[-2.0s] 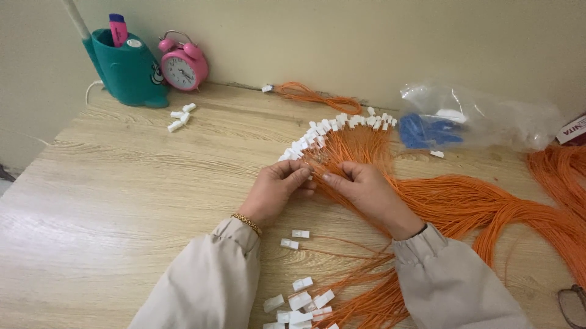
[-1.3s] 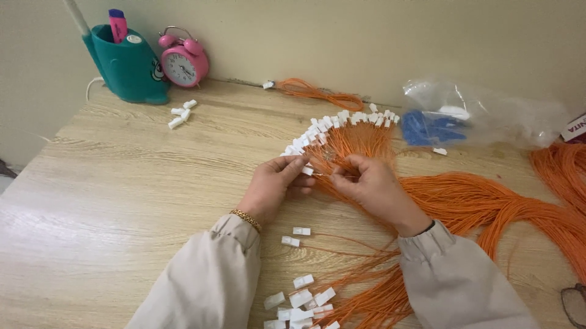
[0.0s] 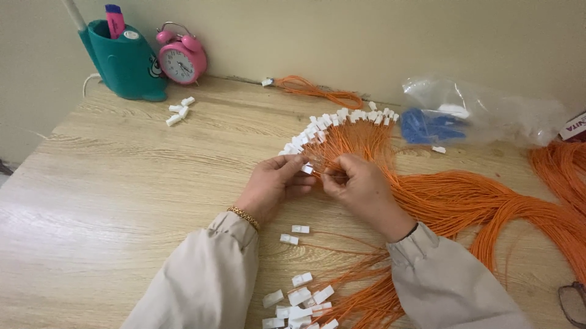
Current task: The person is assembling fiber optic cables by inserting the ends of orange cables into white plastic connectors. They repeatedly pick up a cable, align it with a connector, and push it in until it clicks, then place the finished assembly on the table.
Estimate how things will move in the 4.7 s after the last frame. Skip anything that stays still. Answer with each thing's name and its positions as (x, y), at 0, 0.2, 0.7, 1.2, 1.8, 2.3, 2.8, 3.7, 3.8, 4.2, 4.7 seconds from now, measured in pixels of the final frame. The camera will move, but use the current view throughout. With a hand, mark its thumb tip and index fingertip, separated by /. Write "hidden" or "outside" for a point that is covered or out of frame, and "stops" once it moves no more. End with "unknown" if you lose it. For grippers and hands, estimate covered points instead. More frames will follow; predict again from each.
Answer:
bunch of orange cables with bare metal tips: (330, 164) (327, 166) (322, 165) (320, 189) (328, 169) (331, 167) (326, 166) (333, 162) (332, 164) (333, 163) (336, 161)
white plastic connector: (300, 229) (300, 229) (300, 229) (300, 229) (316, 180) (315, 175) (311, 174) (311, 176) (311, 175) (314, 177) (310, 174)
left hand: (302, 158)/(307, 162) (303, 158)/(308, 162) (303, 159)/(307, 162) (298, 162)/(300, 154) (285, 146)/(296, 146) (313, 167)/(313, 165) (310, 164)/(312, 165) (310, 166)/(310, 170) (309, 166)/(311, 169) (313, 167)/(315, 171) (309, 163)/(311, 169)
right hand: (324, 177)/(329, 177) (319, 174)/(325, 174) (315, 176)/(321, 175) (316, 192)/(308, 197) (320, 185)/(317, 182) (329, 165)/(327, 171) (325, 170)/(326, 182) (330, 162)/(329, 173) (326, 169)/(326, 172) (323, 173)/(322, 168) (332, 171)/(336, 179)

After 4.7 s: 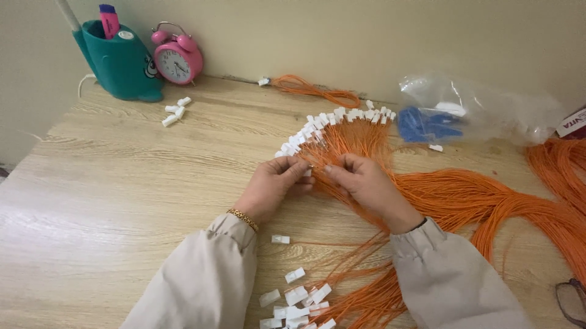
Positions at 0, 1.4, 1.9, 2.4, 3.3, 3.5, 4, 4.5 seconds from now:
bunch of orange cables with bare metal tips: (332, 159) (338, 161) (330, 163) (329, 162) (324, 163) (328, 154) (292, 226) (323, 168)
white plastic connector: (280, 239) (280, 239) (280, 239) (280, 239) (280, 239) (280, 239) (280, 239) (306, 170)
left hand: (305, 161)/(307, 168) (302, 166)/(310, 160) (303, 164)/(309, 160) (304, 163)/(309, 161) (304, 162)/(308, 160) (302, 163)/(306, 159) (300, 162)/(303, 151) (299, 151)/(312, 158)
right hand: (329, 169)/(333, 177) (333, 175)/(333, 174) (322, 176)/(323, 175) (320, 175)/(323, 175) (311, 175)/(315, 176) (329, 159)/(324, 164) (299, 244)/(305, 232) (320, 187)/(319, 187)

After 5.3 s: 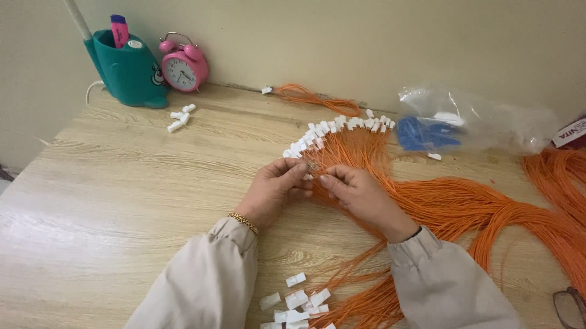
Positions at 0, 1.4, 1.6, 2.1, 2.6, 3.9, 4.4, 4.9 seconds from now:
bunch of orange cables with bare metal tips: (323, 171) (329, 171) (330, 170) (324, 167) (328, 170) (336, 169) (330, 172) (327, 171)
left hand: (306, 165)/(307, 166) (312, 171)/(311, 176) (316, 171)/(313, 178) (311, 170)/(311, 174) (313, 172)/(311, 176) (298, 164)/(304, 167) (301, 164)/(305, 169) (303, 165)/(305, 168)
right hand: (322, 175)/(320, 183) (315, 182)/(315, 174) (317, 179)/(315, 171) (320, 176)/(314, 180) (316, 180)/(315, 174) (327, 180)/(331, 180) (323, 181)/(329, 184) (319, 180)/(324, 181)

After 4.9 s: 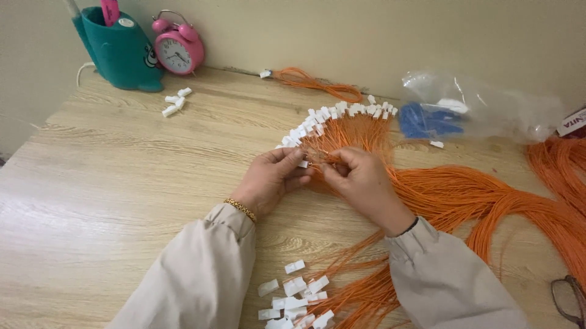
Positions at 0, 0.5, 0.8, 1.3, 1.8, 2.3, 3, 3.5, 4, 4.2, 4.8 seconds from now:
bunch of orange cables with bare metal tips: (328, 158) (324, 161) (324, 163) (323, 162) (327, 219) (313, 242) (333, 151) (327, 159) (334, 155) (335, 155) (340, 156)
white plastic connector: (294, 266) (294, 266) (294, 266) (294, 266) (294, 266) (294, 266) (306, 155) (310, 166) stops
left hand: (303, 151)/(305, 155) (303, 153)/(307, 157) (306, 153)/(308, 156) (305, 153)/(306, 157) (299, 149)/(300, 141) (302, 153)/(304, 144) (310, 156)/(310, 160) (309, 155)/(311, 156) (309, 157)/(310, 159) (307, 157)/(310, 156) (302, 156)/(309, 149)
right hand: (320, 167)/(324, 168) (319, 172)/(320, 171) (314, 172)/(318, 169) (313, 171)/(317, 164) (323, 229)/(314, 234) (321, 259)/(322, 251) (335, 152)/(331, 166) (326, 162)/(325, 172) (331, 160)/(330, 164) (328, 161)/(330, 163) (328, 167)/(331, 169)

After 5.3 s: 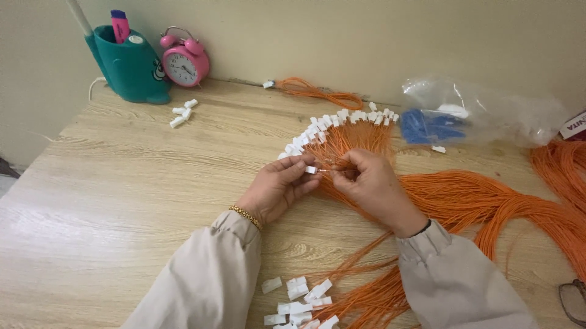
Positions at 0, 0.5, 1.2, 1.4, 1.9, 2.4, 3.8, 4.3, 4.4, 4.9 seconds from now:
bunch of orange cables with bare metal tips: (340, 164) (340, 162) (336, 165) (333, 166) (331, 168) (368, 172) (371, 218) (375, 211) (376, 207) (355, 186)
white plastic connector: (310, 170) (310, 170) (314, 172) (313, 172) (313, 171) hidden (339, 202) (339, 202) (339, 202) hidden
white plastic connector: (321, 288) (321, 288) (321, 288) (321, 288) (321, 288) (321, 288) (321, 243) (314, 224) (315, 222) (320, 178)
left hand: (305, 163)/(313, 159) (304, 164)/(313, 160) (310, 165)/(315, 161) (309, 165)/(314, 161) (309, 163)/(312, 160) (301, 164)/(302, 151) (313, 235)/(310, 250) (317, 237)/(293, 184) (329, 240)/(303, 171) (316, 173)/(318, 164)
right hand: (329, 175)/(335, 176) (334, 175)/(337, 174) (328, 175)/(332, 177) (323, 177)/(329, 177) (322, 174)/(324, 172) (363, 173)/(356, 170) (362, 220)/(354, 221) (359, 210)/(354, 207) (358, 210)/(353, 206) (339, 192)/(334, 188)

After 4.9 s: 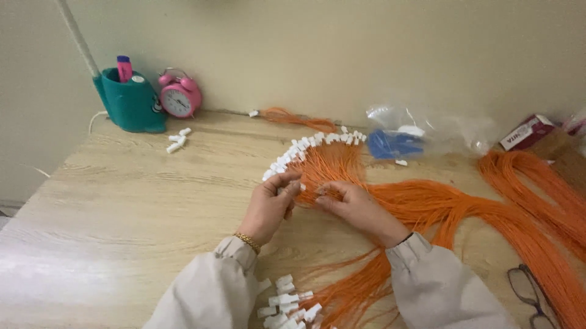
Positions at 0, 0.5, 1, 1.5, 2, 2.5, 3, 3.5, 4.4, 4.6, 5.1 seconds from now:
bunch of orange cables with bare metal tips: (331, 192) (306, 174) (309, 175) (309, 176) (320, 175) (322, 174) (315, 177) (314, 179) (321, 177) stops
right hand: (318, 197)/(314, 195) (305, 175)/(303, 178) (303, 179)/(302, 180) (300, 184)/(300, 184) (309, 185)/(312, 183) (312, 183)/(314, 181) (303, 181)/(305, 184) (301, 189)/(305, 188) (312, 188)/(313, 184) (312, 187)/(314, 187) (314, 189)/(315, 190)

